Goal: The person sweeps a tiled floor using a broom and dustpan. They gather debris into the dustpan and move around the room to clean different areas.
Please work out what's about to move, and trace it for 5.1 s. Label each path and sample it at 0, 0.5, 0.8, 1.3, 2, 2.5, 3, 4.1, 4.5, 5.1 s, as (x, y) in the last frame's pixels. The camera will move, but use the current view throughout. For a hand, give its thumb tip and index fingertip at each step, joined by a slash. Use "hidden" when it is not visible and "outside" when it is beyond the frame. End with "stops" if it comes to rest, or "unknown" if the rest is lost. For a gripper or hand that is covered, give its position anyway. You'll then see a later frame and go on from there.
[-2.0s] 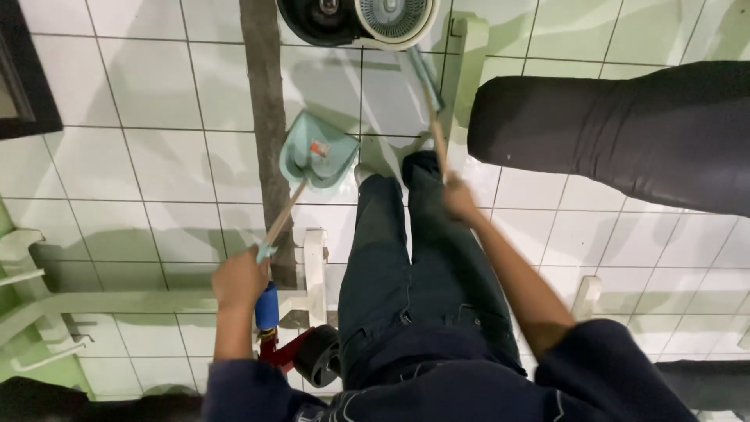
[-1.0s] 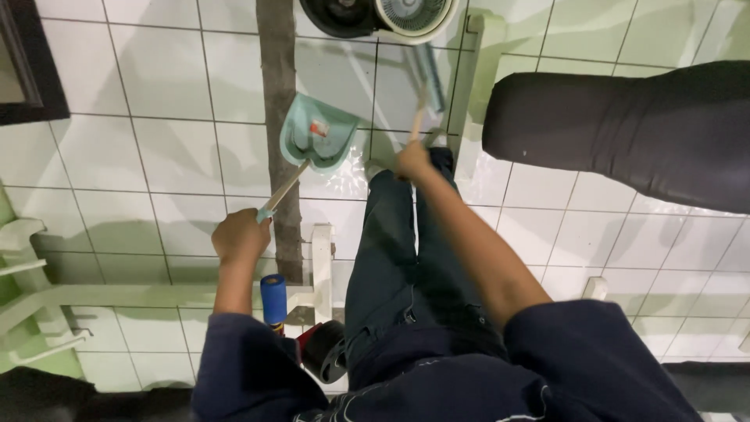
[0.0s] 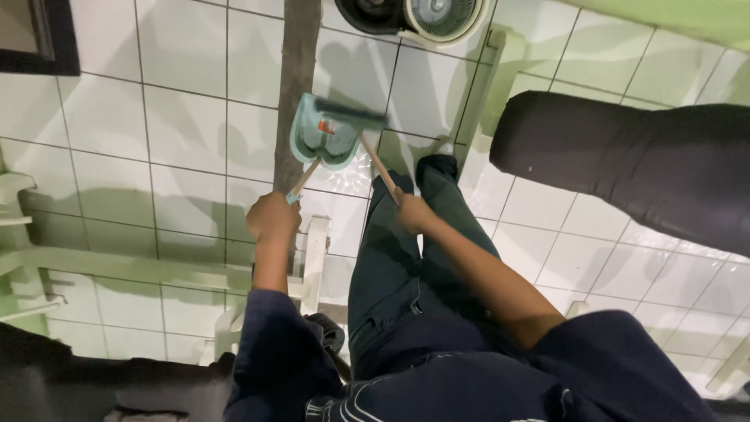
light blue long-handled dustpan: (323, 140) (322, 170) (318, 180) (320, 192) (331, 205) (407, 187) (510, 248) (681, 373) (705, 402) outside
small blue broom with wooden handle: (364, 141) (383, 69) (344, 159) (391, 112) (358, 183) (513, 191) (541, 352) (467, 296) (548, 351) (545, 298)
left hand: (294, 206)/(282, 211) (300, 261)/(289, 266) (306, 268)/(297, 270) (304, 295)/(294, 291) (307, 290)/(296, 290) (325, 260)/(309, 246) (418, 246)/(400, 223) outside outside outside
right hand: (401, 215)/(397, 190) (411, 141)/(412, 121) (379, 229)/(376, 205) (453, 175)/(451, 169) (409, 223)/(407, 220) (546, 312)/(541, 286) outside/(513, 417) (460, 295)/(461, 300) (485, 357)/(487, 352) (503, 326)/(498, 318)

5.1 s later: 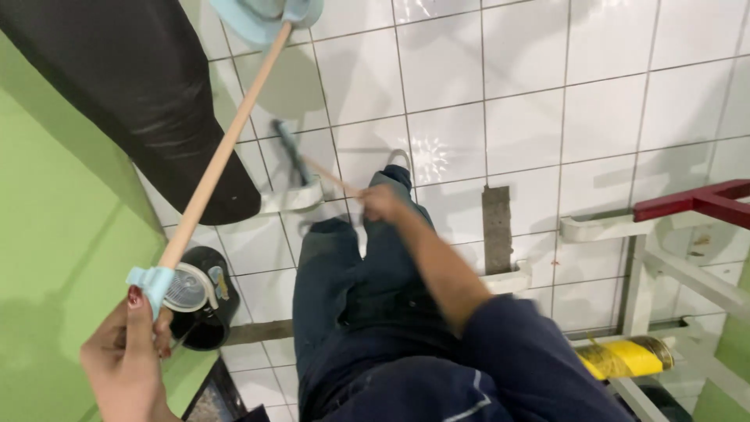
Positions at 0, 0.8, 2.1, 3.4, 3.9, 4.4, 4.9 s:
light blue long-handled dustpan: (279, 16) (216, 7) outside outside outside outside outside
small blue broom with wooden handle: (312, 164) (249, 153) (242, 104) outside outside outside outside
left hand: (135, 292)/(166, 322) (94, 193)/(129, 211) (77, 109)/(95, 110) (197, 9)/(209, 22) outside outside outside
right hand: (364, 198)/(360, 202) (293, 182)/(290, 180) (290, 128)/(283, 128) (306, 41)/(304, 43) (321, 33)/(317, 32) outside (315, 58)/(313, 64)

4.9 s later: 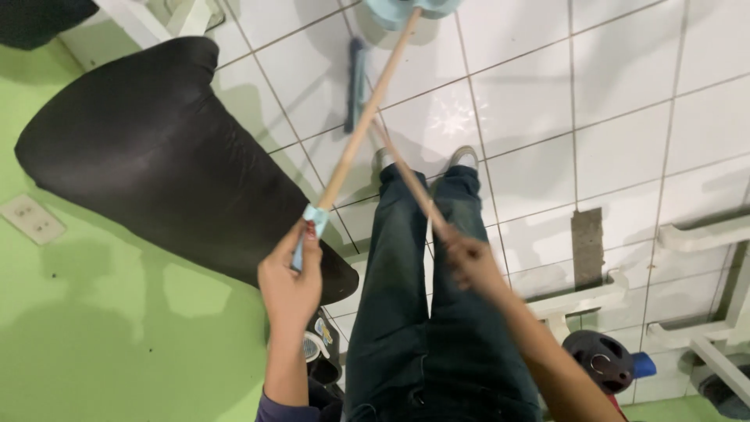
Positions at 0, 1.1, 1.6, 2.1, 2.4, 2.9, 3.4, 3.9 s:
light blue long-handled dustpan: (415, 12) outside (442, 42) (482, 94) (509, 136) (531, 162) (534, 163) (527, 157)
small blue broom with wooden handle: (377, 127) (429, 155) (434, 146) (631, 201) (648, 276) (578, 216) (638, 229) (589, 192)
left hand: (310, 233)/(309, 218) (282, 272)/(283, 261) (328, 278)/(325, 269) (356, 245)/(342, 237) (380, 244)/(364, 230) (417, 232)/(397, 211) (437, 214)/(413, 202) (422, 210)/(400, 199)
right hand: (452, 243)/(447, 245) (492, 274)/(484, 266) (497, 219)/(494, 215) (670, 361)/(661, 340) (614, 340)/(609, 337) (532, 283)/(532, 273) (586, 260)/(588, 257) (558, 297)/(555, 280)

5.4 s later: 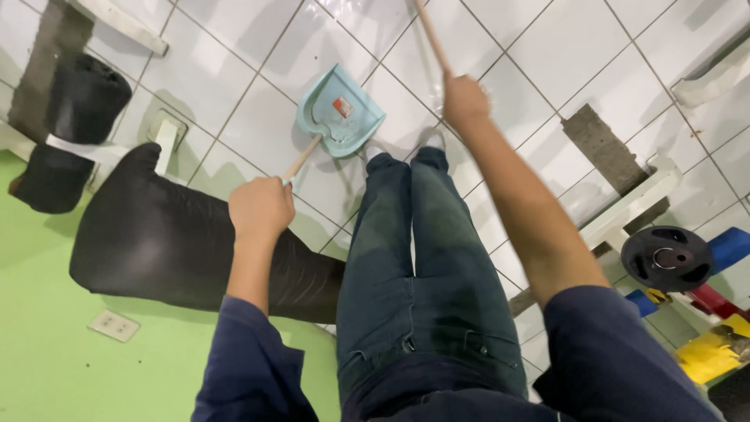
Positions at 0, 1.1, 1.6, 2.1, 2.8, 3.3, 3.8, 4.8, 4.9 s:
light blue long-handled dustpan: (335, 117) (352, 153) (345, 155) (322, 172) (299, 177) (277, 176) (273, 178) (278, 215) (278, 215)
small blue broom with wooden handle: (431, 35) (496, 125) (398, 157) (505, 168) (391, 180) (446, 13) (322, 163) (291, 166) (296, 198)
left hand: (288, 190)/(277, 198) (288, 219)/(272, 218) (277, 225)/(262, 224) (256, 255)/(248, 240) (247, 266)/(237, 253) (275, 284)/(269, 280) (283, 273)/(281, 275) (333, 287)/(340, 292) (329, 285)/(339, 292)
right hand: (454, 100)/(446, 74) (472, 207)/(485, 186) (473, 256)/(470, 241) (478, 226)/(479, 224) (478, 266)/(468, 250) (466, 101)/(468, 102) (411, 203)/(401, 185) (389, 190)/(377, 170) (403, 208)/(382, 194)

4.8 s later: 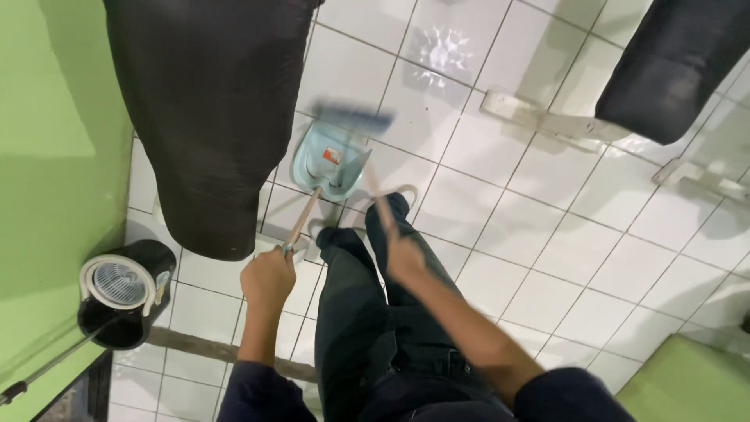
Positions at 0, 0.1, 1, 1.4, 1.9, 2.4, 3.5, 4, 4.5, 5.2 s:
light blue long-handled dustpan: (328, 166) (328, 168) (320, 165) (324, 172) (314, 191) (315, 192) outside outside outside outside
small blue broom with wooden handle: (364, 150) (343, 171) (370, 134) (371, 153) (466, 110) (328, 205) outside outside outside outside
left hand: (290, 256)/(281, 259) (290, 252)/(281, 259) (299, 244)/(292, 254) (284, 258)/(276, 265) (267, 282)/(261, 285) (261, 278)/(254, 281) (349, 60)/(337, 79) outside/(376, 7) outside/(381, 1) outside/(392, 0)
right hand: (389, 252)/(394, 230) (388, 275)/(385, 248) (391, 234)/(397, 222) (482, 247)/(475, 225) (468, 205)/(475, 178) (397, 268)/(389, 251) (635, 66)/(639, 64) outside outside (510, 51)/(510, 21)

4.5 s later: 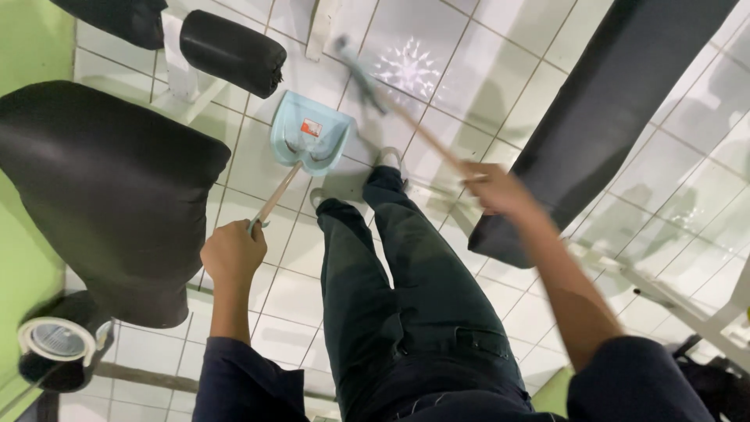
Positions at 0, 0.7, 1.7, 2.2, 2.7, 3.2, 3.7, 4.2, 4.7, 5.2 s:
light blue long-handled dustpan: (308, 138) (300, 148) (301, 187) (289, 185) (266, 190) (246, 201) (214, 220) (209, 238) (200, 202) (197, 186)
small blue broom with wooden handle: (389, 103) (353, 121) (383, 181) (376, 172) (353, 131) (306, 144) (245, 199) (250, 166) outside (209, 2)
left hand: (257, 232)/(252, 235) (265, 228)/(259, 239) (244, 249)/(230, 253) (237, 259)/(227, 265) (230, 285)/(223, 288) (225, 293)/(223, 297) (215, 305)/(217, 310) (217, 295)/(218, 303) (229, 282)/(240, 292) (250, 264)/(255, 268)
right hand: (466, 183)/(461, 167) (380, 232)/(384, 202) (350, 265)/(367, 243) (433, 274)/(429, 260) (350, 236)/(374, 208) (391, 223)/(393, 199) (314, 260)/(311, 235) (370, 227)/(364, 192) outside (323, 83)/(316, 59)

